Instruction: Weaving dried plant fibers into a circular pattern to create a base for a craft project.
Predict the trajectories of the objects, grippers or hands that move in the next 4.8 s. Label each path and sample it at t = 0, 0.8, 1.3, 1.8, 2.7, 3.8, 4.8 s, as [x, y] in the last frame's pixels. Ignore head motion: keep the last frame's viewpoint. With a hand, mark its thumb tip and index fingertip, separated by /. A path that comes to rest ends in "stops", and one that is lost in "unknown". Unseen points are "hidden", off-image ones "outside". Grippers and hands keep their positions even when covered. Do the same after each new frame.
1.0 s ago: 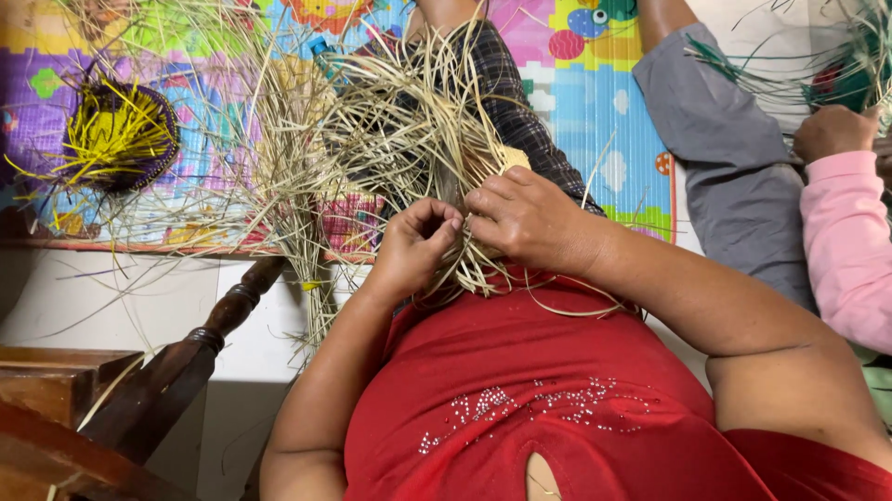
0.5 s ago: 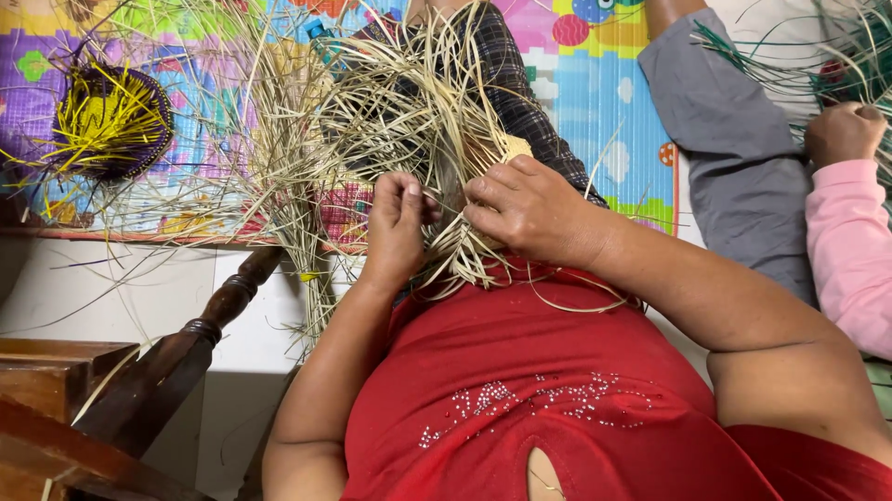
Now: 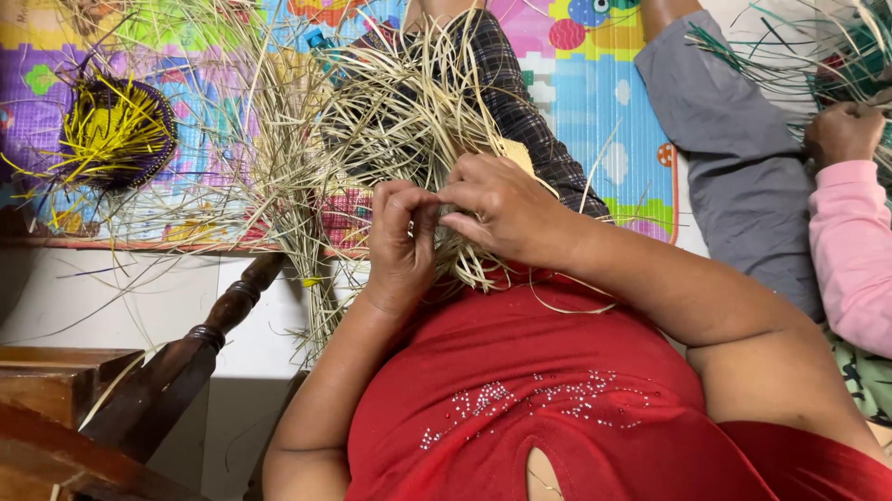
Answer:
left hand: [435, 200]/[435, 202] [378, 208]/[406, 152] [396, 218]/[425, 149] [443, 217]/[446, 209] [450, 216]/[453, 211] [454, 215]/[454, 210] [451, 222]/[449, 231]
right hand: [446, 213]/[443, 204] [428, 228]/[444, 210] [432, 224]/[434, 212] [447, 202]/[447, 202] [458, 192]/[472, 192] [462, 201]/[465, 211] [450, 222]/[444, 212]

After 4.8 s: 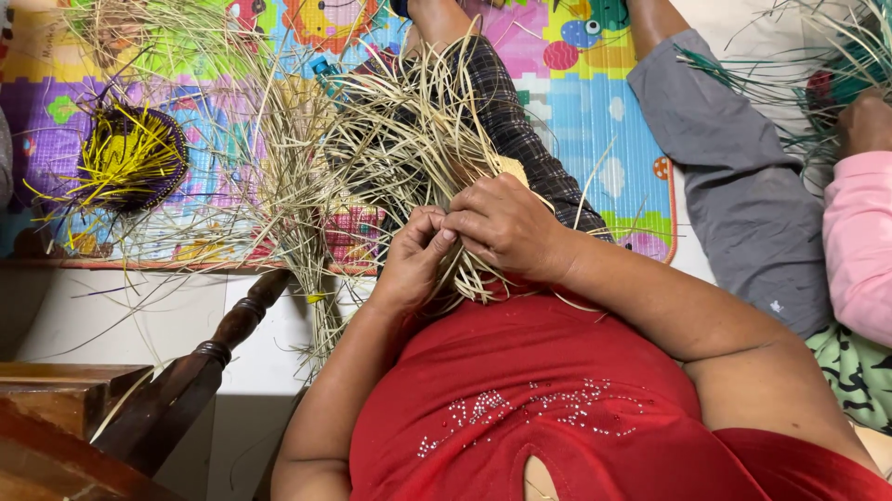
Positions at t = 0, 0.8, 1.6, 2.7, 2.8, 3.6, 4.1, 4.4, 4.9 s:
left hand: [455, 231]/[454, 240] [464, 230]/[459, 229] [456, 227]/[457, 234] [462, 230]/[464, 216] [467, 230]/[467, 222] [453, 223]/[458, 222] stops
right hand: [453, 231]/[447, 221] [461, 223]/[469, 218] [481, 207]/[489, 208] [466, 223]/[475, 231] [466, 219]/[473, 229] [460, 219]/[458, 215] [456, 219]/[457, 211] [463, 216]/[469, 214] [467, 221]/[469, 221]

